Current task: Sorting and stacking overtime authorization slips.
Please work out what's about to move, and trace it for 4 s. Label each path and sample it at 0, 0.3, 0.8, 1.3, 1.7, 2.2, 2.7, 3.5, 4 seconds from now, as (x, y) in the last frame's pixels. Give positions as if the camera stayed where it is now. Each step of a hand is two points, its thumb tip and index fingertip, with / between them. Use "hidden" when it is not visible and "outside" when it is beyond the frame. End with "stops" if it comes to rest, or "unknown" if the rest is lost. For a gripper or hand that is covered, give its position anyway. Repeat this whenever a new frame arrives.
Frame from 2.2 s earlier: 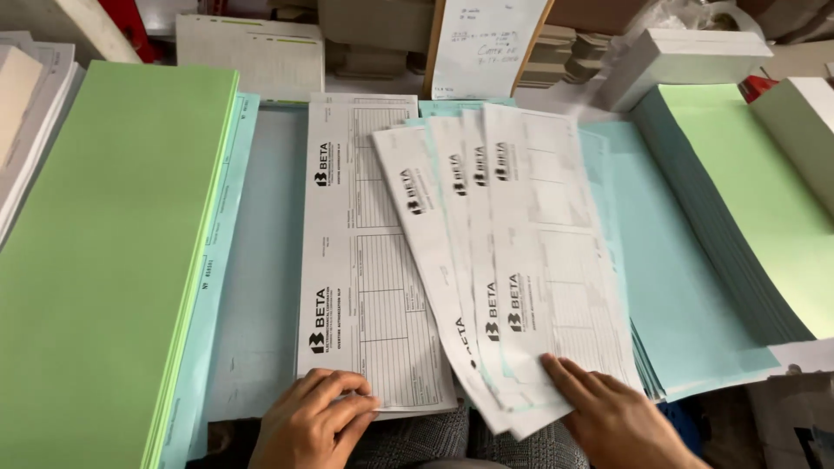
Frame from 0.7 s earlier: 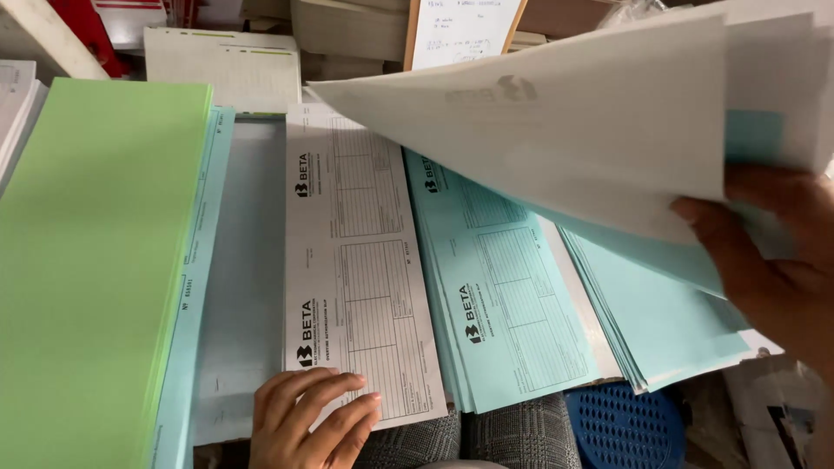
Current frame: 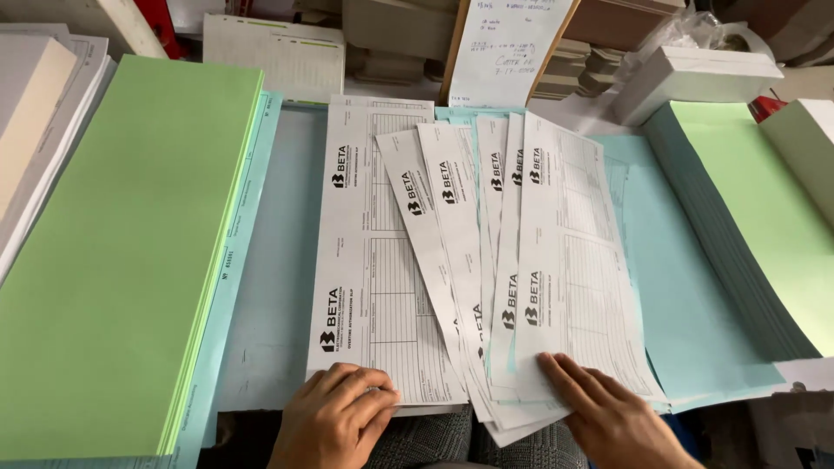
bundle of white and blue slips: (528, 267) (528, 246) (473, 186) (510, 163) (520, 268) (519, 246) (578, 177) (512, 268) (514, 255)
left hand: (390, 412)/(387, 398) (393, 419)/(391, 406) (401, 409)/(392, 402) (403, 418)/(382, 384) (387, 423)/(387, 400) (382, 423)/(379, 412) (396, 412)/(388, 407) (394, 431)/(390, 386) (382, 416)/(375, 411)
right hand: (565, 416)/(561, 394) (591, 385)/(581, 376) (533, 312)/(529, 240) (598, 284)/(584, 256) (568, 421)/(560, 402) (576, 396)/(568, 383) (644, 231)/(644, 166) (602, 416)/(577, 371) (569, 406)/(562, 393)

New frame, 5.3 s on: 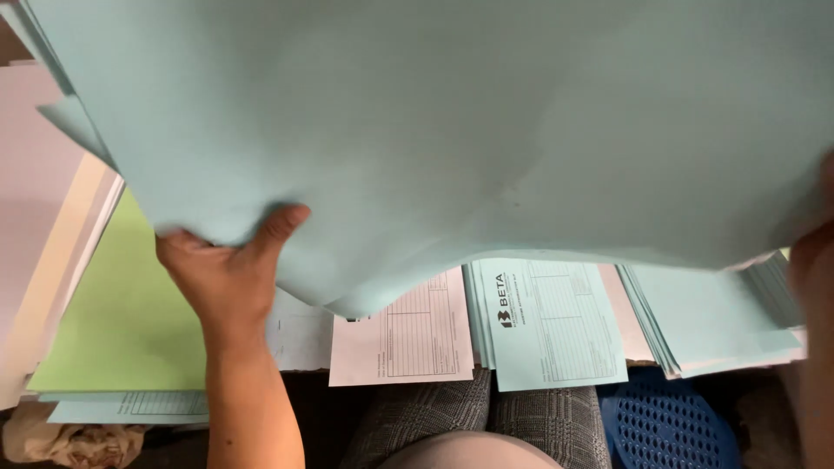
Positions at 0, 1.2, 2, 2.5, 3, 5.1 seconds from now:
bundle of white and blue slips: (456, 143) (584, 228) (503, 237) (496, 239) (554, 254) (566, 262)
left hand: (307, 215)/(224, 171) (372, 270)/(342, 212) unknown
right hand: (709, 202)/(786, 125) (711, 297)/outside (684, 301)/(717, 276) (672, 304)/(696, 281) (699, 310)/(734, 287) unknown

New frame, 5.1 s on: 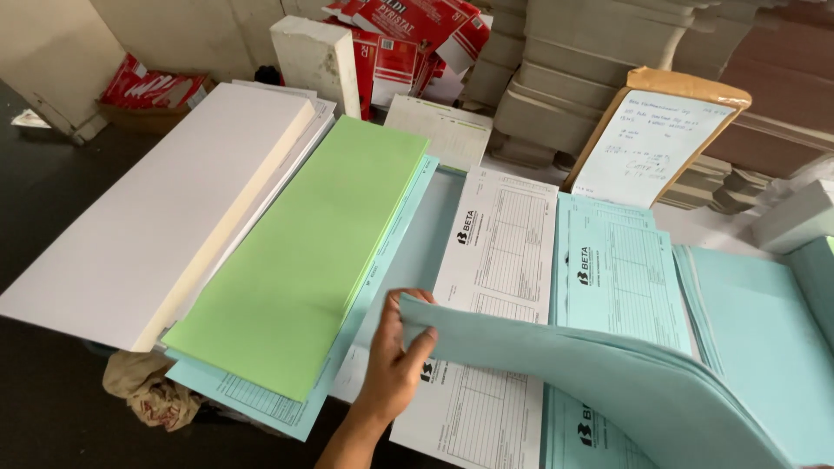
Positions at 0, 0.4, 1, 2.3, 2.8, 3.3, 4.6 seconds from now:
bundle of white and blue slips: (625, 384) (611, 377) (718, 363) (775, 445) outside (688, 360) (630, 360)
stack of plain-backed blue slips: (769, 345) (769, 345) (769, 345) (741, 449) outside (688, 458) hidden
left hand: (433, 331)/(431, 304) (431, 338)/(433, 323) (592, 255)/(605, 225) (722, 302)/(721, 281) (759, 316)/(740, 303) (525, 252)/(522, 233) (390, 312)/(395, 298)

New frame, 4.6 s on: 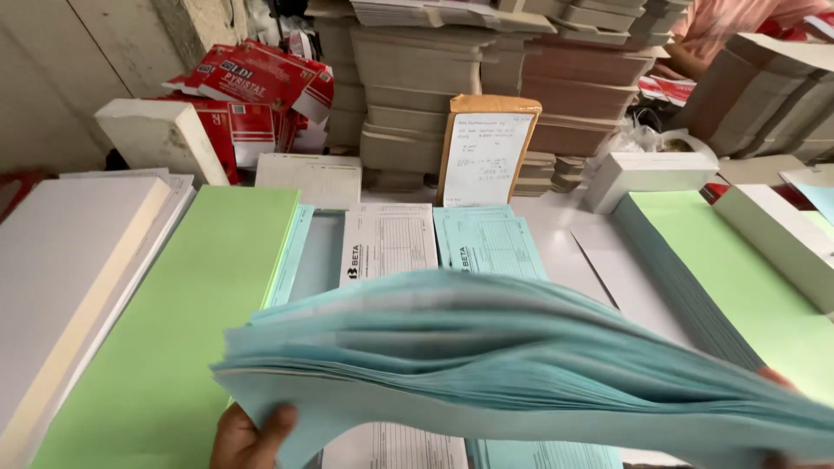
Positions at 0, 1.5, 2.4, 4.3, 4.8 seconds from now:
bundle of white and blue slips: (521, 365) (465, 376) (472, 394) (468, 369) (450, 386)
left hand: (287, 398)/(291, 379) (354, 375)/(336, 347) (339, 376)/(328, 370) (341, 351)/(321, 317) (373, 372)/(341, 337)
right hand: (727, 413)/(728, 363) (574, 397)/(597, 359) (614, 402)/(613, 382) (619, 388)/(620, 374) (553, 390)/(561, 354)

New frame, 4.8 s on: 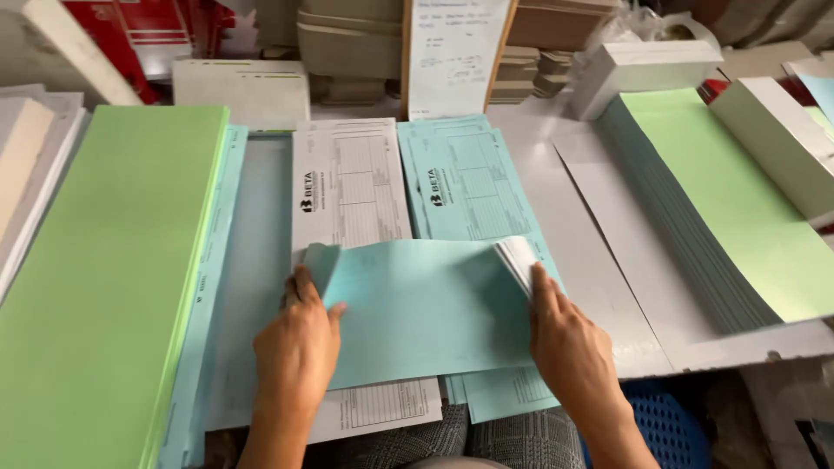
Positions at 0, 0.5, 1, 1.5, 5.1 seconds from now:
bundle of white and blue slips: (424, 310) (474, 330) (473, 303) (476, 292) (458, 328)
left hand: (339, 303)/(298, 267) (280, 344)/(269, 292) (293, 335)/(270, 304) (302, 331)/(289, 313) (321, 343)/(296, 292)
right hand: (534, 305)/(543, 268) (643, 337)/(654, 300) (636, 326)/(639, 312) (622, 325)/(629, 309) unknown

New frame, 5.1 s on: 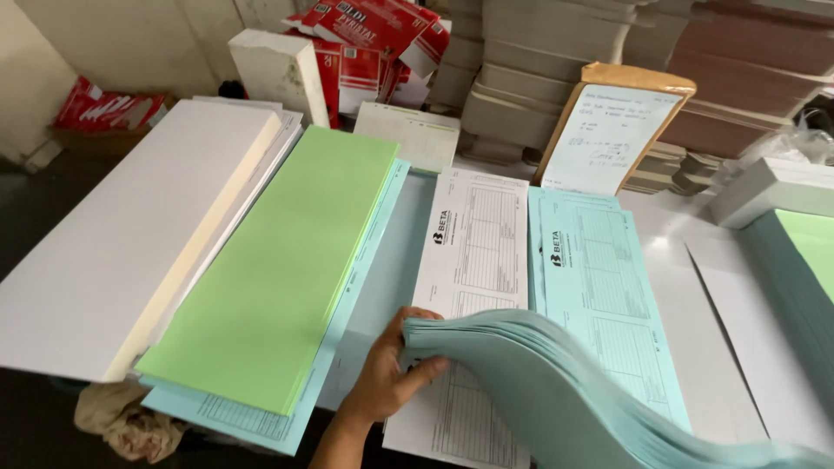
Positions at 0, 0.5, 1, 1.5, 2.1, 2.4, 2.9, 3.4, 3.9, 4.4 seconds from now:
bundle of white and blue slips: (573, 397) (619, 393) (629, 367) (605, 368) (589, 341) (591, 352) (582, 352) (586, 378) outside outside
left hand: (441, 366)/(429, 315) (437, 342)/(427, 302) (452, 274)/(438, 246) (601, 219)/(634, 220) (558, 262)/(551, 248) (563, 271)/(559, 235) (565, 272)/(570, 251) (576, 273)/(558, 242) outside outside

